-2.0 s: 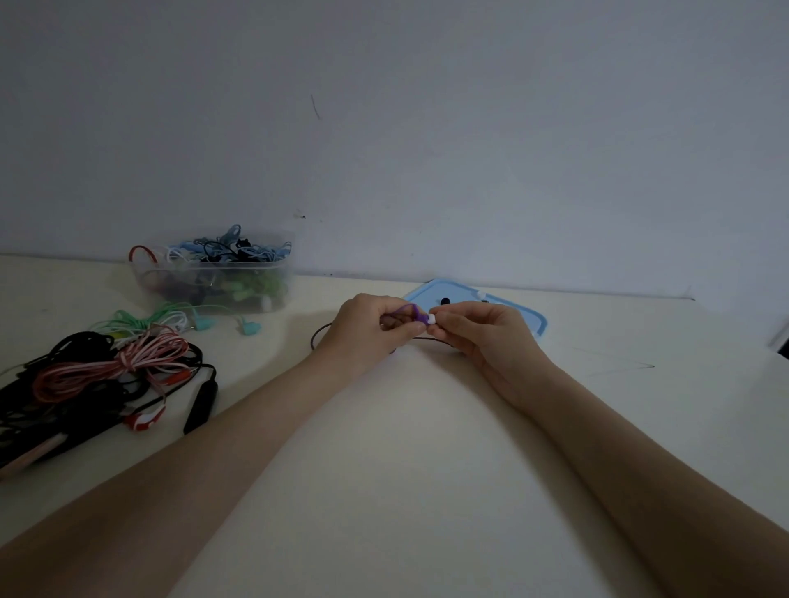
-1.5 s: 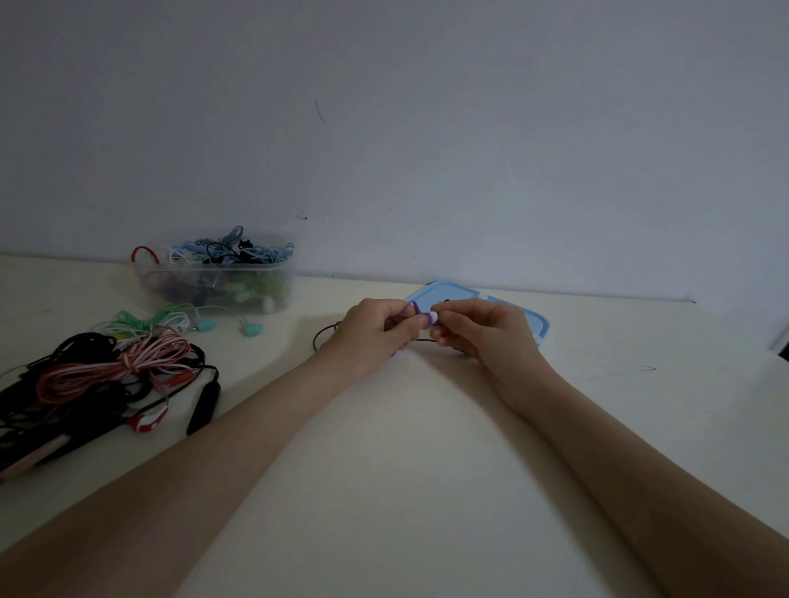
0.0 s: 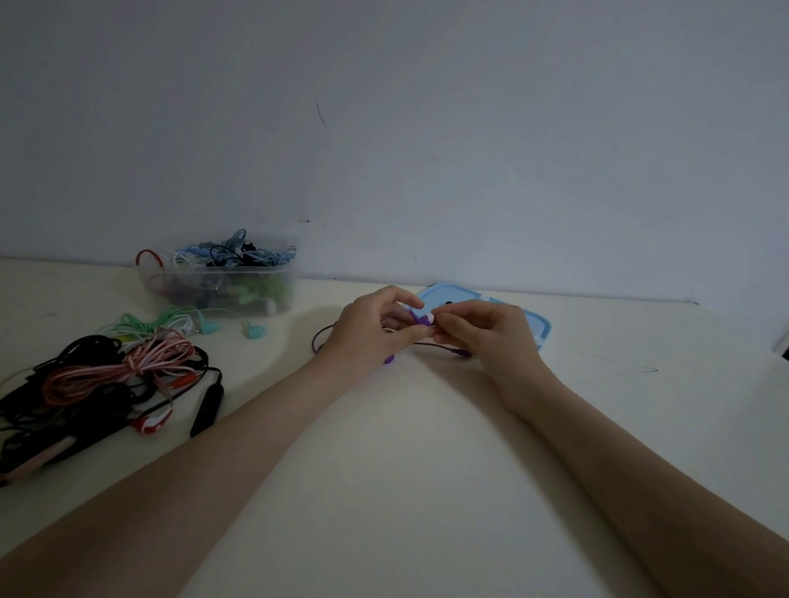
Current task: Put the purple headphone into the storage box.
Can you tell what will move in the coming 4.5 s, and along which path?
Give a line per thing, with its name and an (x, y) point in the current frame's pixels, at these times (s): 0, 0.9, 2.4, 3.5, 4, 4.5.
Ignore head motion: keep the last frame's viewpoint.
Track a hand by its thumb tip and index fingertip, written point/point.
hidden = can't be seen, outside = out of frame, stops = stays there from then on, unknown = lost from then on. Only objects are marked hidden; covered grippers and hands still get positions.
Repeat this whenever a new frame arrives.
purple earphones: (415, 322) (405, 321) (387, 345) (409, 328) stops
left hand: (434, 324)/(427, 307) (426, 319)/(430, 311) (403, 350)/(402, 344) (411, 323)/(418, 318) (414, 317)/(415, 305) (416, 318)/(415, 308)
right hand: (439, 318)/(431, 317) (498, 284)/(490, 282) (417, 325)/(412, 323) (431, 311)/(424, 307) stops

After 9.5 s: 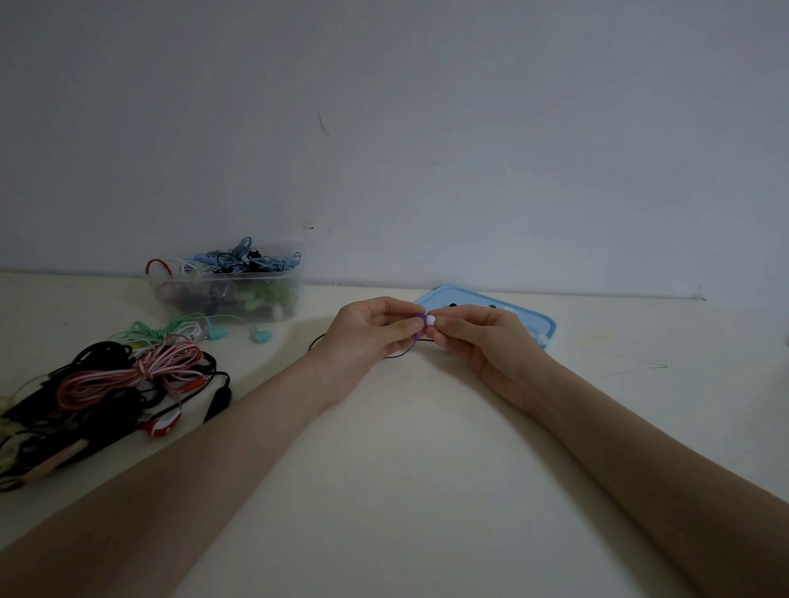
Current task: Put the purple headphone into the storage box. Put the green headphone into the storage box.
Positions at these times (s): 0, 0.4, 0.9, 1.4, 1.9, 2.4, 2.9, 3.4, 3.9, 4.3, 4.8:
purple earphones: (418, 328) (417, 328) (415, 329) (415, 326) (418, 333) (393, 334) (369, 277) (253, 240) (226, 252) stops
green earphones: (166, 329) (166, 329) (166, 329) (166, 329) (166, 329) (166, 329) (166, 329) (166, 329) (166, 329) (195, 290) (242, 228)
left hand: (420, 324)/(425, 313) (422, 325)/(426, 313) (422, 324)/(423, 314) (421, 322)/(422, 314) (416, 318)/(420, 296) (377, 346)/(374, 332) (352, 268)/(365, 274) (236, 221)/(254, 213) (195, 213)/(216, 220) (175, 312)/(178, 314) (238, 191)/(254, 197)
right hand: (434, 323)/(424, 318) (435, 324)/(429, 317) (432, 323)/(431, 320) (431, 324)/(426, 320) (456, 323)/(438, 316) (434, 320)/(421, 317) (379, 283)/(372, 286) (253, 247)/(259, 225) (212, 304)/(212, 312) (213, 313)/(218, 311) (246, 174)/(247, 177)

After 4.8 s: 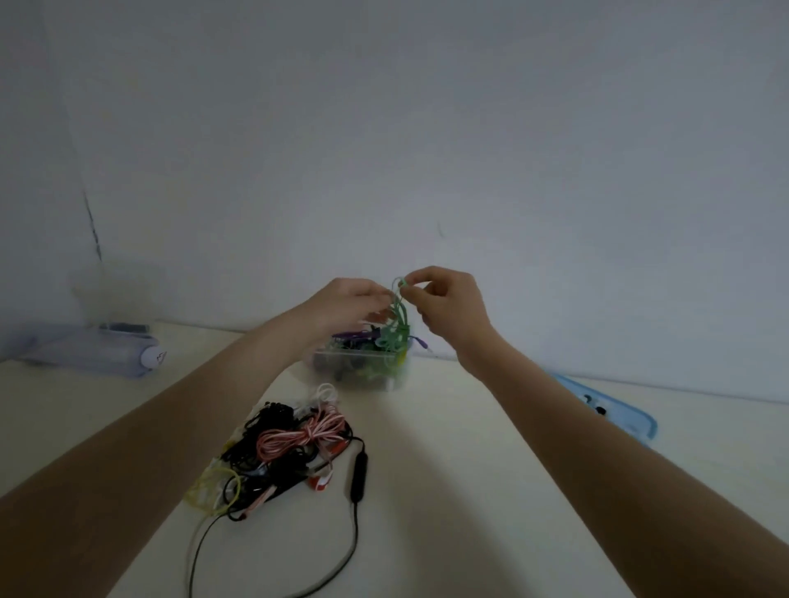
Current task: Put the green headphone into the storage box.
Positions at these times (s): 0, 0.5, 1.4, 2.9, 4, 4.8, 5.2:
green earphones: (394, 328) (499, 427) (502, 460) (507, 440) (534, 453) stops
left hand: (392, 298)/(401, 301) (530, 406)/(531, 412) (553, 441)/(551, 435) (521, 388)/(533, 387) (524, 393)/(529, 396) stops
right hand: (400, 286)/(401, 289) (544, 419)/(543, 422) (581, 395)/(579, 394) (537, 401)/(534, 395) (542, 400)/(534, 393) stops

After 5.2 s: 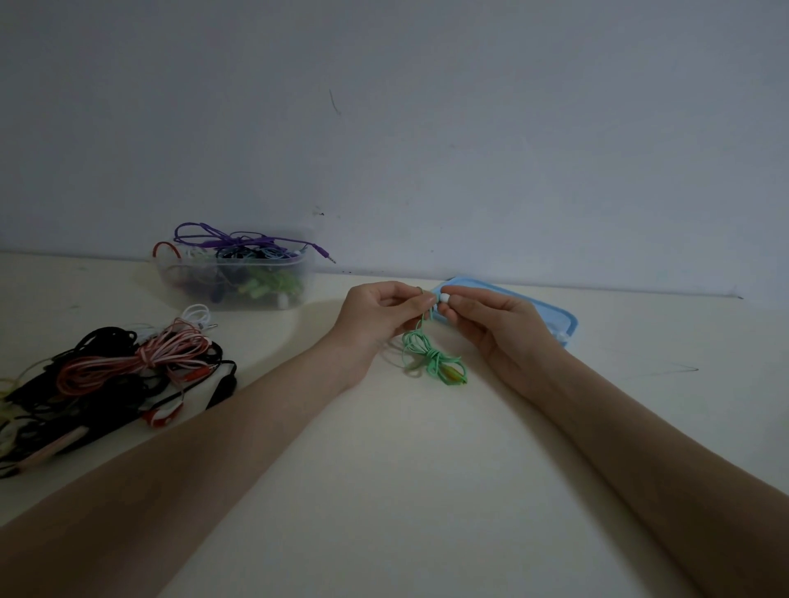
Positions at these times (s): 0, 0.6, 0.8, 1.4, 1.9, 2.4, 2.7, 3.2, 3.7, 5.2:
right hand: (449, 301)/(439, 292) (449, 303)/(439, 295) (448, 305)/(440, 296) (448, 306)/(438, 297) (444, 310)/(432, 299) (445, 303)/(437, 297) (446, 301)/(438, 299) (444, 308)/(441, 301) (448, 307)/(447, 297) (508, 290)/(497, 292)

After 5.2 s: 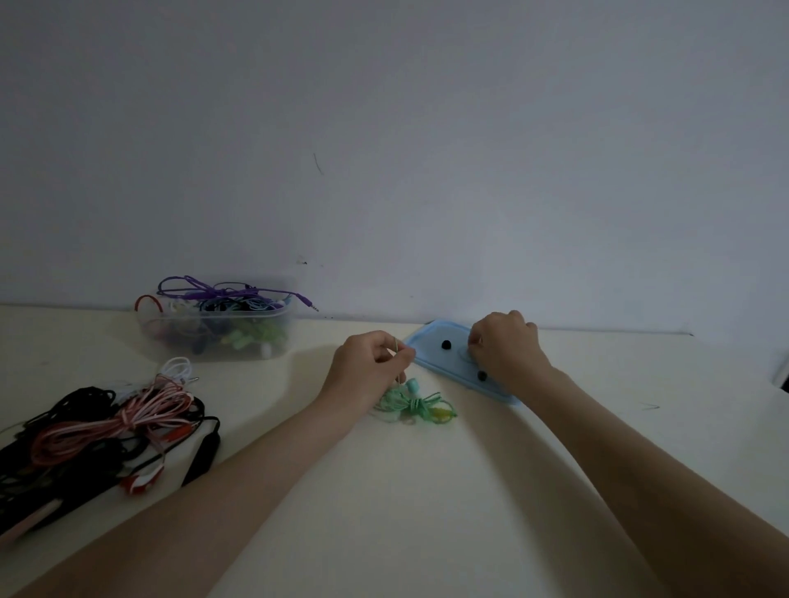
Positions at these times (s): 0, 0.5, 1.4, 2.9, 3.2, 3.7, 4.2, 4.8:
left hand: (412, 347)/(410, 358) (396, 329)/(411, 336) (412, 345)/(414, 337) (417, 354)/(418, 344) (416, 356)/(417, 346) (421, 356)/(422, 346) (420, 356)/(417, 349) (413, 354)/(416, 345)
right hand: (484, 335)/(474, 336) (445, 343)/(436, 331) (428, 351)/(420, 344) (429, 354)/(422, 347) stops

